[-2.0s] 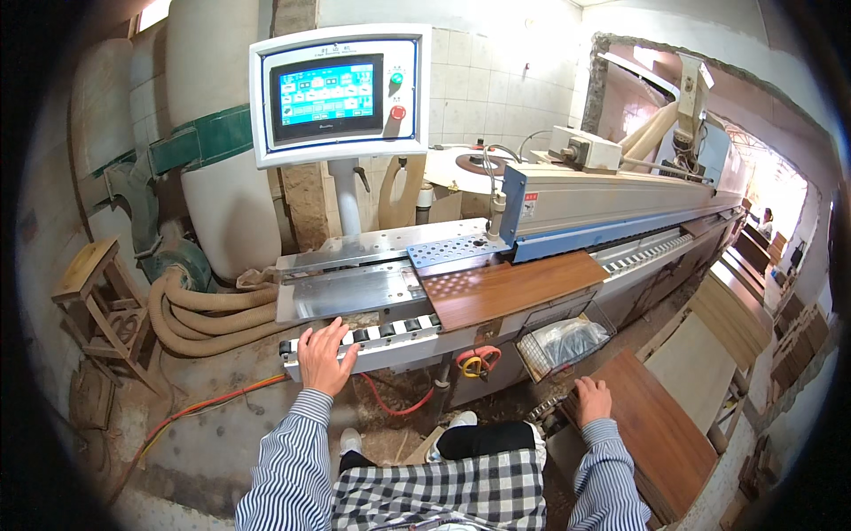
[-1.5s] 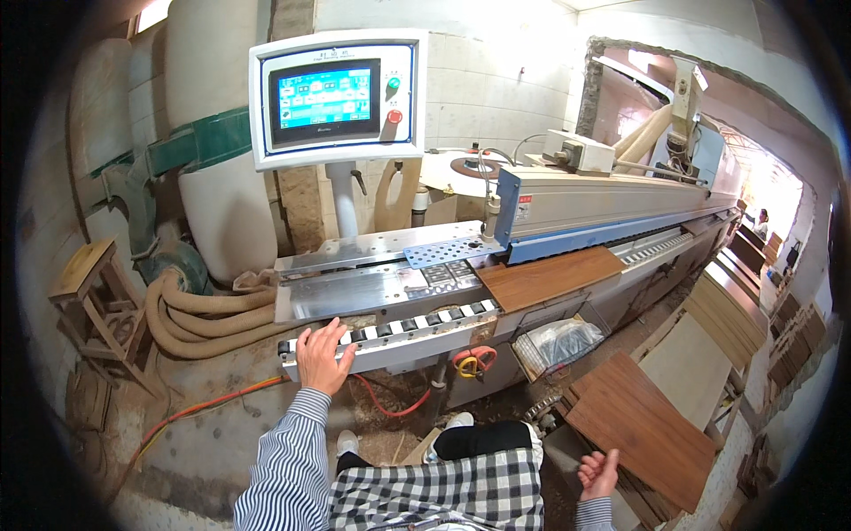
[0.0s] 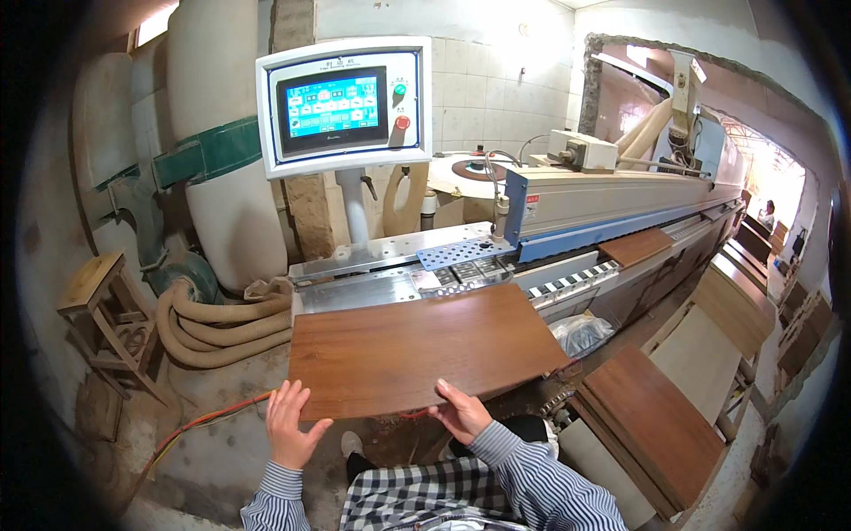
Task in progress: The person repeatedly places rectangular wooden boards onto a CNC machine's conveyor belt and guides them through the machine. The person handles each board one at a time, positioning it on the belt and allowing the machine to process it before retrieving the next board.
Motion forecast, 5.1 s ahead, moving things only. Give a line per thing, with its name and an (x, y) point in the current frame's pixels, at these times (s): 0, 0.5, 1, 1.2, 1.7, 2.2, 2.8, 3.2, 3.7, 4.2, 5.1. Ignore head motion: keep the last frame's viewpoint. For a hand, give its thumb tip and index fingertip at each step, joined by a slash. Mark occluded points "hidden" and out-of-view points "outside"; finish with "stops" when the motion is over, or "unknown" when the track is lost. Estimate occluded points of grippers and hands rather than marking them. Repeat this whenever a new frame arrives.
brown wooden board: (423, 350) (413, 303) (422, 297) (422, 298) (431, 301) (480, 294) (595, 274) stops
brown wooden board: (654, 422) (654, 422) (654, 422) (654, 422) (654, 422) (654, 422) (661, 421) (656, 427) (639, 434) (605, 409) (391, 312)
left hand: (332, 422)/(306, 392) (319, 361)/(299, 340) (299, 367)/(285, 347) (298, 368)/(284, 347) (307, 365)/(291, 342) (377, 350)/(359, 324) (365, 350)/(359, 327) (363, 351)/(357, 329) (371, 353)/(362, 333) (389, 379)/(372, 344) (310, 368)/(288, 346)
right hand: (442, 382)/(432, 382) (478, 450)/(477, 435) (491, 472)/(490, 464) (491, 473)/(491, 464) (490, 472)/(490, 465) (498, 468)/(497, 458) (584, 398)/(584, 378) (577, 459)/(578, 457) (632, 477)/(621, 478) (632, 464)/(630, 458) (471, 406)/(459, 394)

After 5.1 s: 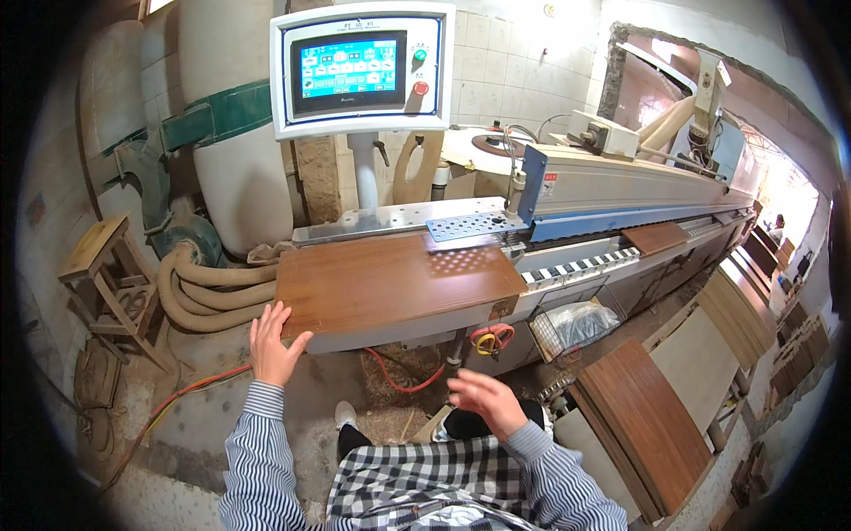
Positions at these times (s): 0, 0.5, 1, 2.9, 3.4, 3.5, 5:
brown wooden board: (396, 281) (416, 272) (433, 272) (669, 231) stops
brown wooden board: (648, 418) (648, 418) (648, 418) (651, 421) (626, 429) (627, 429) (400, 276)
left hand: (308, 336)/(286, 311) (299, 335)/(280, 309) (288, 334)/(275, 311) (362, 322)/(356, 302) (363, 321)/(356, 302) (364, 322)/(357, 303) (314, 333)/(295, 306)
right hand: (470, 387)/(459, 373) (492, 458)/(491, 449) (491, 457)/(491, 448) (633, 436)/(615, 445) (637, 470)/(627, 469) (639, 472)/(631, 472) (497, 460)/(501, 444)

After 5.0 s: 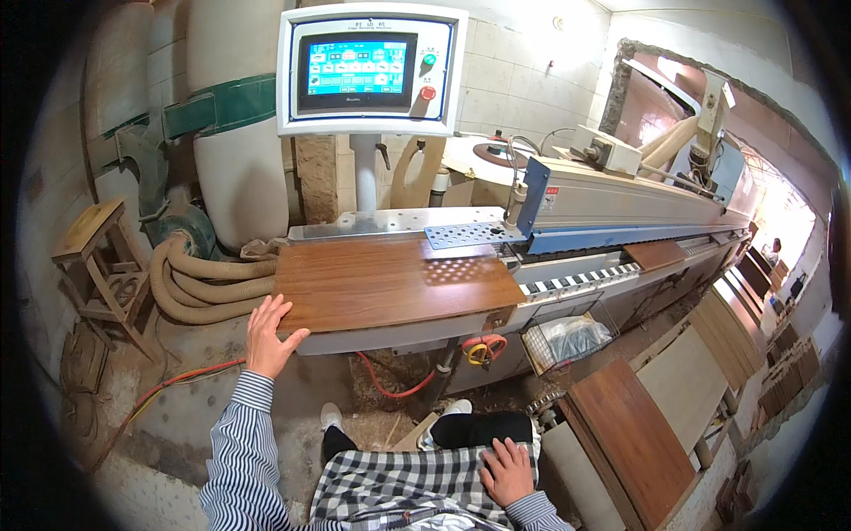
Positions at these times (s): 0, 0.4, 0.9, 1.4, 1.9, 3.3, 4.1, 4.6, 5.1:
brown wooden board: (395, 281) (412, 286) (429, 284) (463, 288) (684, 254) stops
brown wooden board: (634, 431) (634, 431) (634, 431) (634, 431) (641, 435) (609, 444) (418, 344) (386, 289) (400, 288)
left hand: (305, 334)/(286, 305) (284, 335)/(271, 308) (281, 334)/(269, 308) (301, 332)/(285, 303) (357, 326)/(344, 299) (352, 323)/(344, 304) (320, 403)/(297, 366) (302, 334)/(281, 305) (298, 335)/(277, 304)
right hand: (483, 470)/(488, 454) (484, 467)/(487, 455) (484, 467)/(486, 455) (484, 466)/(486, 453) (561, 404)/(571, 381) (620, 490)/(613, 483) (455, 376)/(452, 373) (473, 418)/(462, 410) (489, 460)/(490, 450)

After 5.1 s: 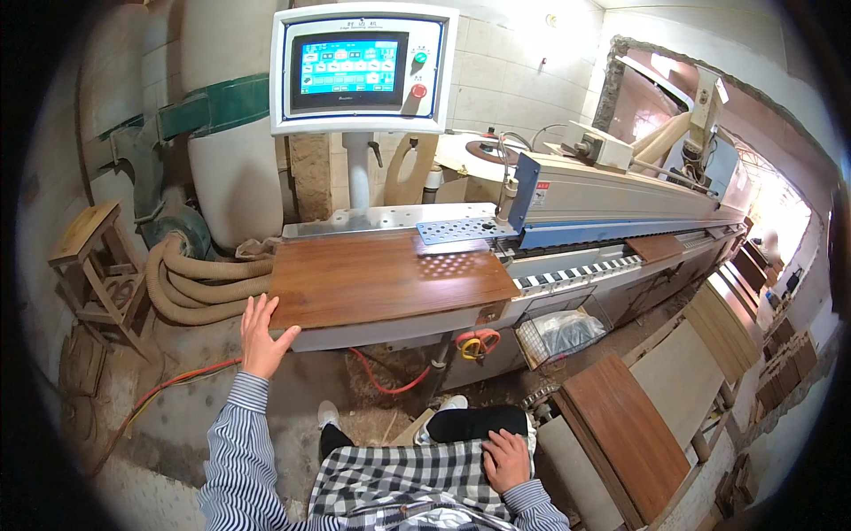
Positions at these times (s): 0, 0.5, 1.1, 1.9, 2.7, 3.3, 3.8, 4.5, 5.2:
brown wooden board: (391, 280) (397, 279) (417, 276) (616, 253) stops
brown wooden board: (628, 430) (628, 430) (628, 430) (633, 430) (623, 434) (595, 441) (465, 349) (382, 277) (384, 280)
left hand: (295, 331)/(273, 301) (283, 331)/(269, 305) (289, 329)/(275, 303) (346, 324)/(337, 298) (346, 322)/(339, 301) (345, 326)/(336, 302) (373, 419)/(355, 371) (301, 330)/(283, 303) (276, 332)/(263, 308)

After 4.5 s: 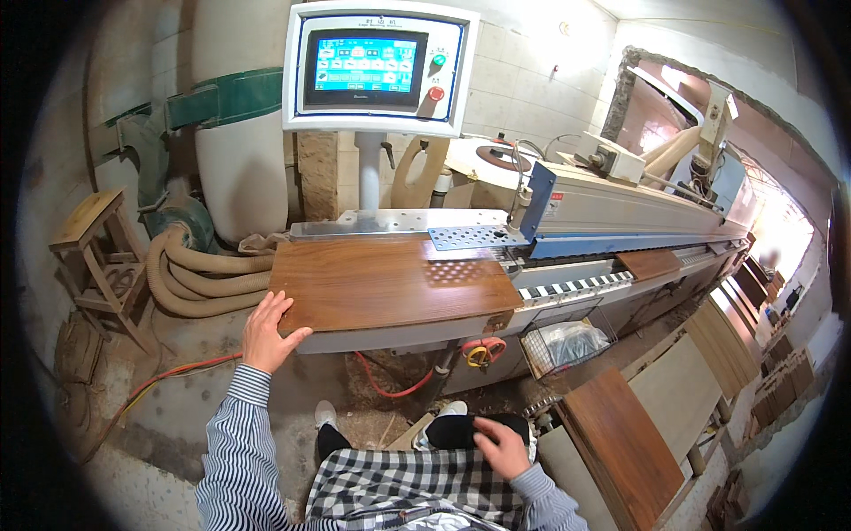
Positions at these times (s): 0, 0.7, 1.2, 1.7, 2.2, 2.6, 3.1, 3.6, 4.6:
brown wooden board: (392, 283) (410, 288) (418, 290) (450, 287) (660, 266) stops
brown wooden board: (625, 445) (625, 445) (625, 445) (625, 445) (632, 441) (624, 442) (613, 446) (584, 453) (445, 350)
left hand: (305, 332)/(287, 304) (278, 333)/(266, 308) (277, 333)/(265, 306) (327, 331)/(311, 300) (352, 328)/(345, 302) (351, 327)/(346, 304) (350, 326)/(344, 305) (347, 326)/(342, 306) (348, 419)/(332, 379)
right hand: (476, 438)/(479, 420) (484, 461)/(485, 451) (485, 461)/(485, 451) (488, 459)/(489, 447) (569, 412)/(568, 392) (544, 451)/(550, 436) (594, 476)/(572, 486) (561, 486)/(554, 482) (471, 392)/(466, 385)

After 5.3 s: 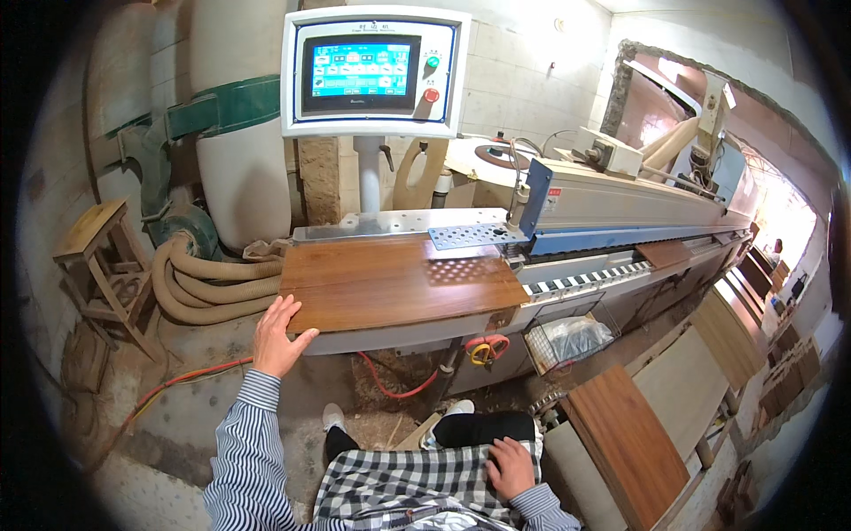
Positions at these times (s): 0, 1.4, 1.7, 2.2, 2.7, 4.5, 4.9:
brown wooden board: (399, 283) (436, 282) (465, 281) (656, 256) stops
brown wooden board: (630, 441) (630, 441) (635, 439) (636, 440) (627, 446) (398, 303) (407, 285)
left hand: (311, 334)/(296, 306) (322, 331)/(304, 304) (368, 326)/(351, 297) (368, 328)/(356, 299) (371, 327)/(360, 301) (310, 357)/(289, 327) (315, 332)/(295, 304)
right hand: (488, 461)/(489, 448) (533, 444)/(545, 426) (568, 416)/(576, 395) (571, 407)/(567, 388) (579, 466)/(570, 471) (464, 362)/(454, 347) (486, 471)/(491, 453)

